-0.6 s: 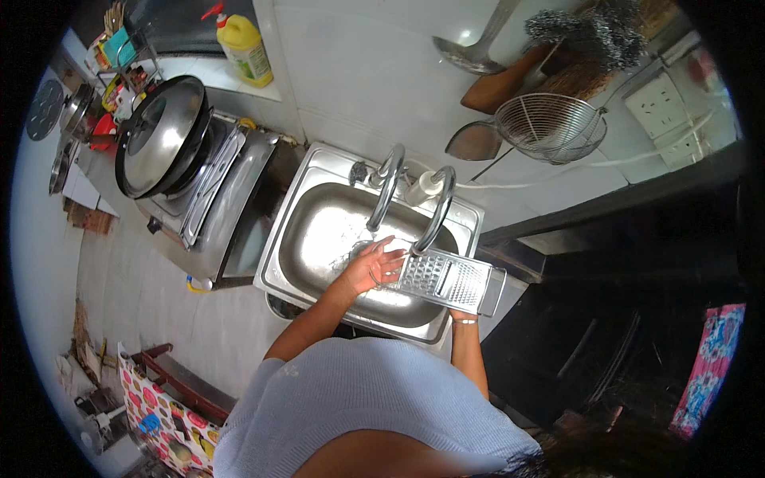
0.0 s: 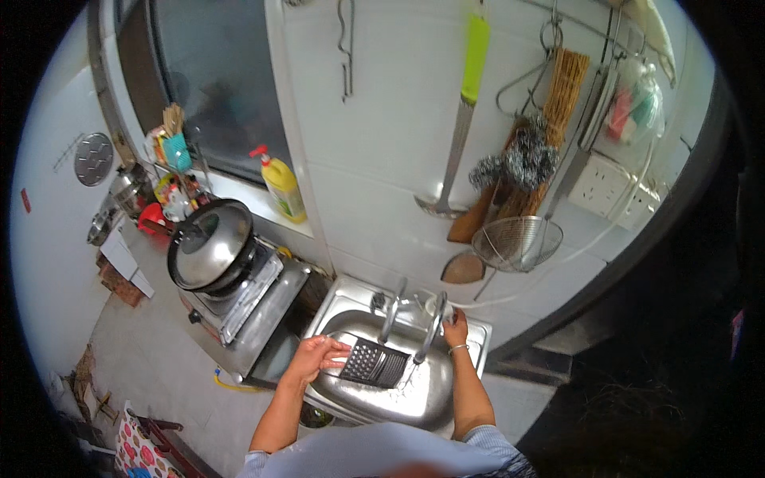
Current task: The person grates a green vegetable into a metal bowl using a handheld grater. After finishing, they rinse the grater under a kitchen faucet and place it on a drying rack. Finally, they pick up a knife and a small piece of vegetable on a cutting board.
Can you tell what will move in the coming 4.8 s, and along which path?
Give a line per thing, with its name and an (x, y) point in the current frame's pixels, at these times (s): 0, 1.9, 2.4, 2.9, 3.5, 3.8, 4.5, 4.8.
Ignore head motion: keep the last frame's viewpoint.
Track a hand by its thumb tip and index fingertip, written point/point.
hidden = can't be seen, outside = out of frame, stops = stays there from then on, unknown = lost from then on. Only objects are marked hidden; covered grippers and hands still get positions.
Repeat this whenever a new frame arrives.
right hand: (440, 322)/(451, 310) (467, 431)/(469, 428) outside outside outside outside stops

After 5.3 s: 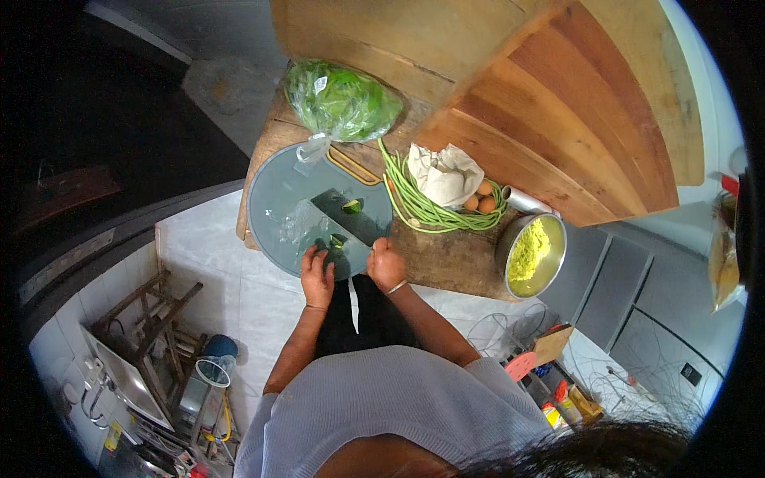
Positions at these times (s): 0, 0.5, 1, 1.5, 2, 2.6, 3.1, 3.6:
cleaver knife: (347, 219) (346, 220) (349, 219) (336, 230) stops
left hand: (329, 265)/(324, 254) (329, 245)/(324, 240) (340, 253)/(339, 241) (338, 252)/(341, 245) (336, 255)/(338, 249) (339, 255)/(339, 251) (338, 257)/(340, 250) (338, 256)/(342, 244)
right hand: (373, 253)/(377, 248) (368, 258)/(372, 250) (369, 255)/(371, 249) (370, 261)/(367, 249) (362, 260)/(360, 246) stops

